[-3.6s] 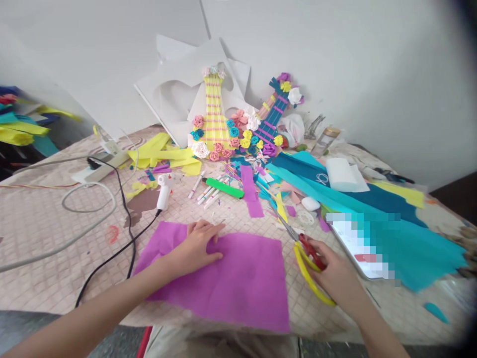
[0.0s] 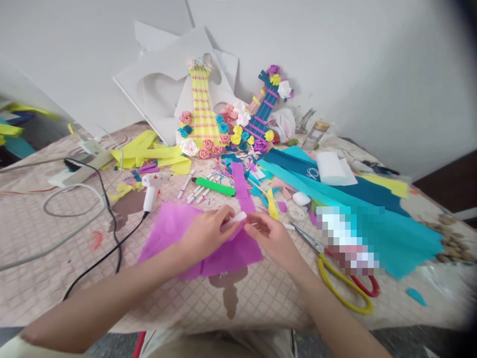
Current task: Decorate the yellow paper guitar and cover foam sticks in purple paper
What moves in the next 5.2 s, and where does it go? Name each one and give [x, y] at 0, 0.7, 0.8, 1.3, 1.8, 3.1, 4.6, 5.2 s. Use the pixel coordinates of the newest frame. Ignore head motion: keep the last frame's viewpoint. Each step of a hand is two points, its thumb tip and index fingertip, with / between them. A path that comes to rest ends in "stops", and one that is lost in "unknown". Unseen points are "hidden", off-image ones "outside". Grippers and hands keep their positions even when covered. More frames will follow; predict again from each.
large purple paper sheet: [200, 241] [204, 240] [203, 240] [198, 240] [185, 231] [181, 231] stops
short white foam stick: [238, 218] [250, 226] [246, 229] [248, 216] [238, 234] [237, 236] [240, 244] [239, 244]
left hand: [236, 221]/[231, 219] [164, 244]/[166, 225] [164, 245]/[162, 225] [150, 231]/[149, 216] [141, 221]/[142, 208] [238, 249]/[242, 234] [241, 261]/[242, 243] [239, 255]/[241, 244]
right hand: [247, 227]/[245, 221] [251, 217]/[251, 220] [247, 220]/[247, 223] [250, 209]/[248, 211] [237, 225]/[239, 227] [245, 221]/[248, 226] [249, 239]/[255, 246] [250, 245]/[256, 252]

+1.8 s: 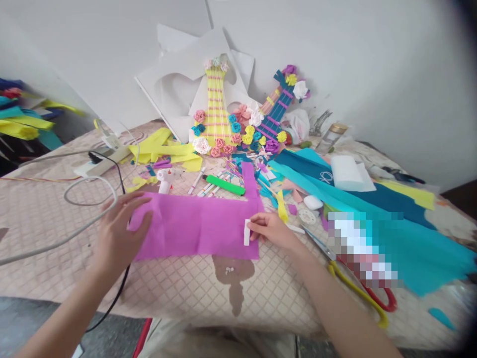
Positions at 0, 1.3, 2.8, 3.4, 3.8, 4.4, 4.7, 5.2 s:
short white foam stick: [247, 233] [246, 234] [248, 243] [248, 243] stops
left hand: [156, 213]/[157, 200] [245, 248]/[250, 233] [248, 260]/[250, 242] [247, 253]/[249, 243] [240, 243]/[249, 244] [243, 241]/[245, 245] [244, 235]/[242, 238] [252, 225]/[245, 230]
right hand: [246, 224]/[248, 226] [254, 220]/[257, 226] [257, 239]/[263, 246] [258, 244]/[264, 252] [250, 242]/[255, 249] [251, 249]/[249, 250] [247, 252]/[249, 251] [248, 253]/[249, 252]

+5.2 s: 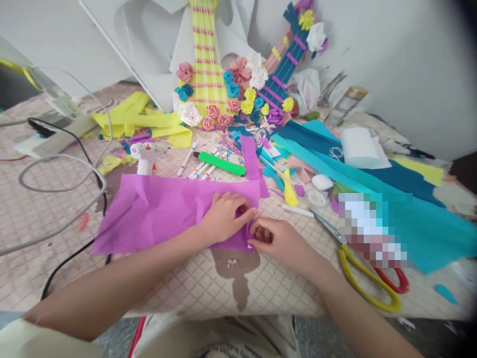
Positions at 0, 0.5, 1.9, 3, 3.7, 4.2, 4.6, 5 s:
left hand: [256, 211]/[247, 216] [249, 210]/[243, 215] [248, 225]/[254, 223] [255, 226]/[262, 222] [256, 225]/[259, 230] [258, 226]/[256, 228] [252, 221]/[256, 228] [260, 227]/[254, 226]
right hand: [251, 242]/[253, 240] [252, 245]/[244, 239] [249, 245]/[245, 243] [259, 243]/[259, 232] [262, 243]/[260, 233] [257, 243]/[257, 232] [258, 242]/[252, 234] [285, 249]/[279, 233]

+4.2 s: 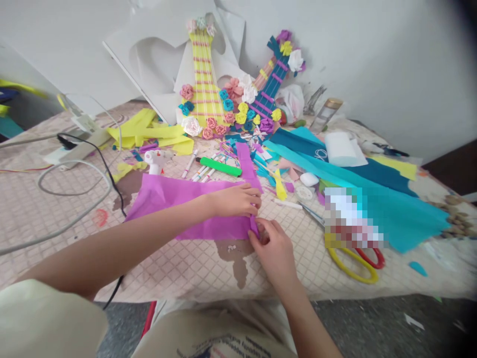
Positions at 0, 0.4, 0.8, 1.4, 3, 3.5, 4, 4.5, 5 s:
scissors with red and yellow handles: [334, 235] [334, 235] [334, 235] [331, 230] [260, 298] [260, 295] [260, 294] [261, 292] [260, 290]
right hand: [253, 231]/[253, 222] [254, 230]/[249, 224] [276, 232]/[272, 222] [347, 250]/[353, 242] [250, 302]/[253, 328] [250, 295]/[247, 314] [251, 293]/[243, 309] [254, 290]/[243, 311] [251, 289]/[243, 310]

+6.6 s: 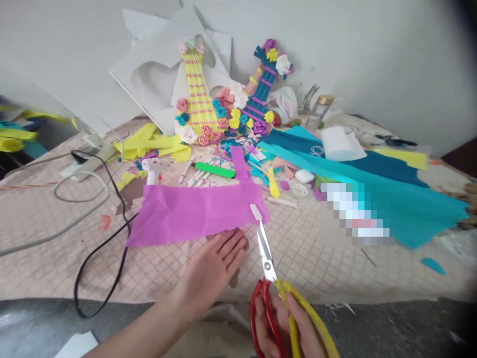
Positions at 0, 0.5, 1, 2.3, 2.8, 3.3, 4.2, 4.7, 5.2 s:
scissors with red and yellow handles: [271, 281] [268, 291] [265, 302] [267, 296] [264, 287] [263, 279] [298, 252] [290, 221] [319, 216]
large purple paper sheet: [200, 212] [205, 215] [205, 219] [209, 227] [208, 227] [206, 221] [196, 218] [203, 222] [205, 227]
short white foam stick: [256, 212] [263, 212] [259, 213] [266, 232] [265, 229] [258, 222] [249, 203] [272, 218] [304, 209]
left hand: [224, 235]/[235, 231] [239, 211]/[239, 201] [230, 213]/[240, 204] [240, 226]/[255, 215] [237, 225]/[256, 215] [237, 218]/[255, 208] [232, 201]/[238, 190] [242, 212]/[250, 204] [242, 221]/[245, 207]

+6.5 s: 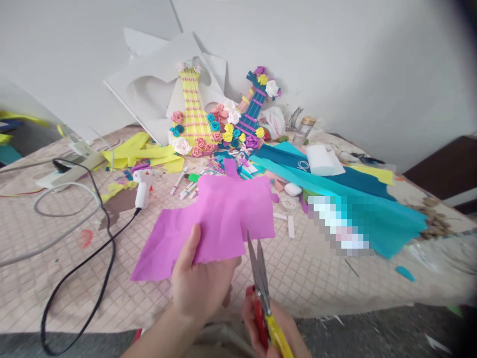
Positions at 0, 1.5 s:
scissors with red and yellow handles: [267, 312] [263, 300]
large purple paper sheet: [209, 225] [215, 241]
left hand: [204, 225]/[219, 208] [220, 245]/[234, 227]

